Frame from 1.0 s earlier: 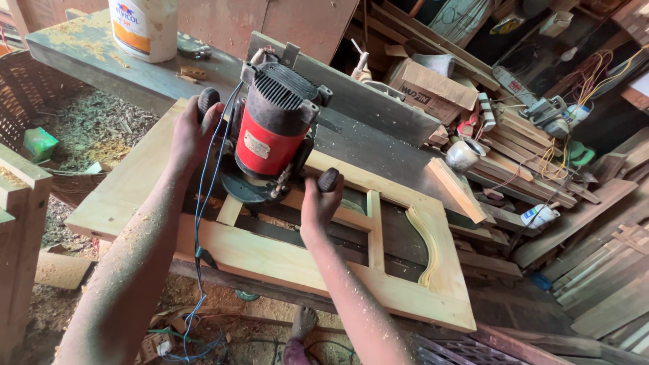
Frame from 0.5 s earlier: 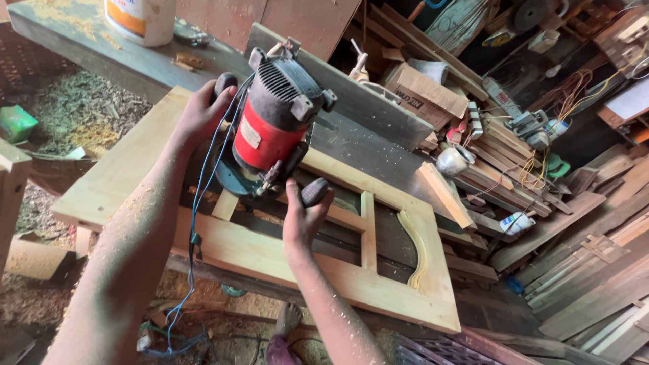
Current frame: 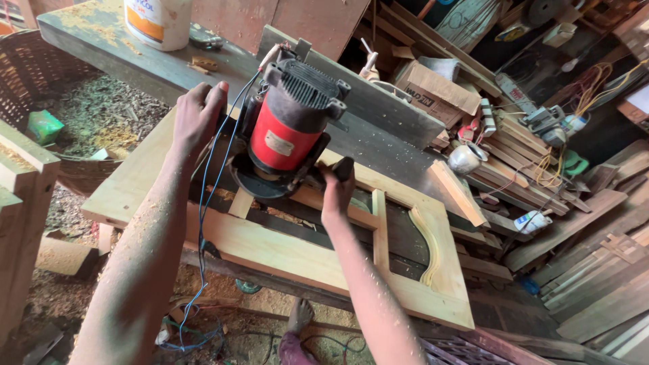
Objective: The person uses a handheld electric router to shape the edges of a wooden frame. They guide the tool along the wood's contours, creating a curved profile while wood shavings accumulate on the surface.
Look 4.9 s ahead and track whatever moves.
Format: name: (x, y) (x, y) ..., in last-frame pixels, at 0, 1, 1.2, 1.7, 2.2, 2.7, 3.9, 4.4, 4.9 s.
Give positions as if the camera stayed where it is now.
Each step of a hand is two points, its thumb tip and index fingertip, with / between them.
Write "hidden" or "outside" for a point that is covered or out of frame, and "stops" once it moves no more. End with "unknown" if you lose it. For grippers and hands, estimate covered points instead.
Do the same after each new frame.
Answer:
red and black electric router: (287, 131) (286, 127) (285, 123) (286, 121) (289, 118) (289, 115) stops
left hand: (223, 85)/(213, 105) (211, 87)/(202, 109) (212, 88)/(203, 109) (217, 88)/(209, 104) (224, 87)/(210, 106) (228, 86)/(212, 104) (233, 82)/(221, 92) stops
right hand: (325, 165)/(332, 167) (327, 140)/(331, 141) (326, 138)/(329, 142) (326, 137)/(329, 143) (327, 134)/(331, 141) (327, 132)/(332, 140) (331, 129)/(333, 136) (332, 133)/(334, 138) (329, 139)/(334, 144)

